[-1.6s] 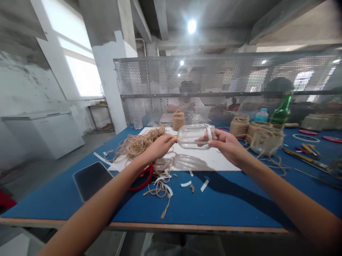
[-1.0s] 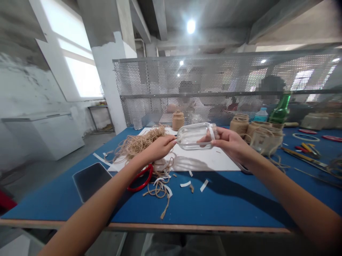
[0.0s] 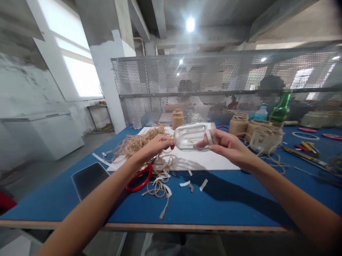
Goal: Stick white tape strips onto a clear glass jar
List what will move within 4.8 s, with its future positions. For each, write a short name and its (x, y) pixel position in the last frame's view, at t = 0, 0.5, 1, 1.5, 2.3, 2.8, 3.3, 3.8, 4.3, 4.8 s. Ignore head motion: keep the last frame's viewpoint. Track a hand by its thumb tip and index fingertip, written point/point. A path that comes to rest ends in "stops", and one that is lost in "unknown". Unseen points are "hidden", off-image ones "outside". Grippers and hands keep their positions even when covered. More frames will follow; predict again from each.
clear glass jar: (193, 137) (193, 133) (195, 136) (195, 138) (200, 144) (201, 140) (201, 140) (201, 140) (201, 140) (199, 145)
thin roll of white tape: hidden (173, 148) (175, 154) (170, 157) (165, 150) (175, 149) (184, 148) (183, 148) (174, 167) (171, 159)
left hand: (174, 144)/(170, 151) (174, 142)/(173, 151) (176, 136)/(175, 156) (175, 142)/(172, 154) (171, 138)/(167, 149) (188, 156)/(189, 158) (190, 159)/(196, 148) (187, 155)/(189, 148) (186, 148)/(188, 158) (182, 149)/(183, 151)
right hand: (209, 147)/(200, 143) (212, 138)/(206, 134) (212, 138)/(206, 133) (212, 140)/(206, 135) (210, 140)/(200, 130) (191, 154)/(191, 154) (195, 153)/(193, 149) (197, 154)/(198, 156) (205, 143)/(207, 146) (205, 136)/(202, 136)

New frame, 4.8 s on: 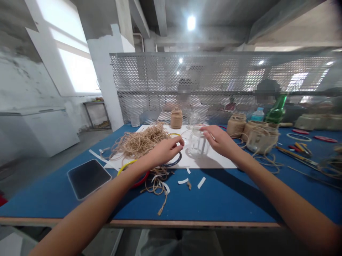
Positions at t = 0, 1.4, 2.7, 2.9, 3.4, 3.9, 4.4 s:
thin roll of white tape: (171, 156) (174, 159) (174, 154) (173, 153) (170, 146) (169, 150) (167, 155)
left hand: (182, 146)/(183, 148) (185, 151)/(185, 153) (182, 144)/(172, 153) (178, 141)/(171, 149) (175, 142)/(172, 145) (178, 142)/(175, 147) (176, 143)/(170, 150)
right hand: (205, 133)/(202, 134) (199, 141)/(200, 147) (204, 139)/(206, 143) (208, 136)/(210, 139) (206, 137)/(209, 141) (208, 137)/(207, 136) (210, 143)/(208, 140)

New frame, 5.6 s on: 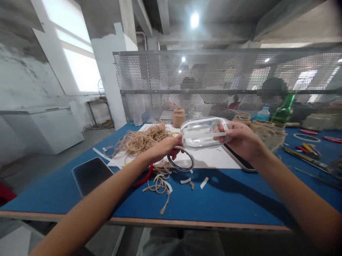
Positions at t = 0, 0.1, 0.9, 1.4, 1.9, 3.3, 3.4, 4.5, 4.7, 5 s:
clear glass jar: (204, 133) (207, 133) (204, 140) (201, 140) (201, 140) (201, 140) (201, 141) (199, 142) (202, 143) (205, 147)
thin roll of white tape: (181, 159) (178, 158) (178, 153) (187, 145) (187, 143) (185, 147) (185, 148) hidden hidden hidden
left hand: (182, 135)/(183, 152) (181, 132)/(181, 150) (181, 140)/(180, 149) (190, 148)/(189, 150) (195, 153)/(190, 151) (188, 142)/(185, 151) (188, 143)/(185, 152) (189, 146)/(185, 151) (188, 147)/(185, 151) (187, 150)/(184, 151)
right hand: (225, 133)/(222, 132) (223, 134)/(219, 131) (211, 137)/(205, 132) (199, 145)/(197, 142) (197, 150)/(194, 151) (213, 133)/(206, 127) (211, 132)/(204, 129) (201, 133)/(199, 136) (199, 135)/(207, 142) (204, 131)/(209, 148)

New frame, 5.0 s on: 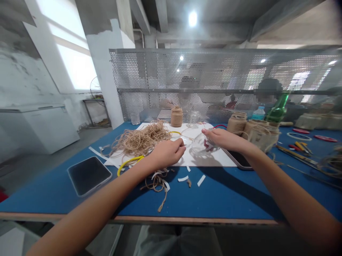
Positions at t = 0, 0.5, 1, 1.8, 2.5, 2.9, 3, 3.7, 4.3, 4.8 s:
clear glass jar: (202, 144) (192, 143) (192, 143) (193, 143) (194, 143) (193, 143) (193, 143) (193, 144) (192, 143) (191, 139)
thin roll of white tape: hidden (177, 140) (172, 140) (174, 148) (176, 155) (170, 163) (170, 163) (171, 165) (172, 157) (169, 141)
left hand: (185, 148)/(182, 149) (182, 143)/(179, 145) (183, 145)/(178, 144) (182, 145)/(181, 144) (182, 145)/(182, 146) (184, 146)/(182, 145) (184, 146)/(183, 146) (185, 147)/(180, 148) (178, 141)/(177, 144) (175, 138)/(176, 137)
right hand: (201, 130)/(205, 146) (197, 132)/(188, 140) (192, 138)/(186, 144) (195, 137)/(190, 144) (195, 137)/(190, 143) (193, 140)/(185, 147) (192, 141)/(184, 147) (188, 146)/(188, 153) (196, 142)/(190, 147) (201, 138)/(194, 141)

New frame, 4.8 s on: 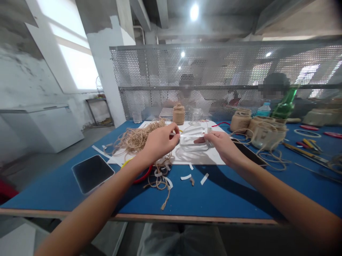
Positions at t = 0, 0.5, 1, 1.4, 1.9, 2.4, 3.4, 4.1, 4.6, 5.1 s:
clear glass jar: (194, 137) (196, 135) (195, 136) (194, 135) (195, 133) (197, 128) (202, 128) (202, 146) (201, 144) (197, 144)
thin roll of white tape: (171, 139) (173, 142) hidden hidden hidden (181, 142) (184, 154) hidden hidden hidden
left hand: (178, 136)/(178, 135) (176, 132)/(177, 133) (176, 133)/(176, 132) (175, 133)/(176, 133) (176, 133)/(174, 128) (182, 131)/(182, 130) (180, 127)/(187, 124) (193, 146)/(203, 142) (192, 144)/(200, 140) (190, 140)/(191, 140)
right hand: (204, 137)/(197, 140) (206, 133)/(199, 137) (205, 134)/(197, 137) (205, 134)/(199, 137) (207, 134)/(201, 137) (216, 126)/(209, 129) (220, 125)/(213, 129) (209, 144)/(216, 146) (203, 142)/(205, 145) (205, 140)/(197, 140)

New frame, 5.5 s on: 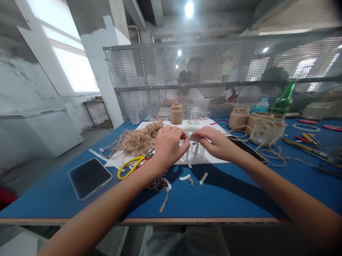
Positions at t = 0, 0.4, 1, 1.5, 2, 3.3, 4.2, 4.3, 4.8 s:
left hand: (187, 139)/(184, 141) (186, 138)/(183, 141) (186, 138)/(184, 141) (187, 139)/(184, 141) (185, 138)/(184, 141) (188, 137)/(185, 140) (177, 133)/(177, 135) (174, 131)/(174, 133) (170, 127)/(170, 129)
right hand: (198, 139)/(190, 141) (197, 140)/(190, 141) (198, 139)/(191, 142) (199, 139)/(191, 140) (199, 139)/(192, 141) (199, 138)/(191, 140) (202, 137)/(193, 139) (205, 136)/(196, 139) (204, 130)/(198, 138)

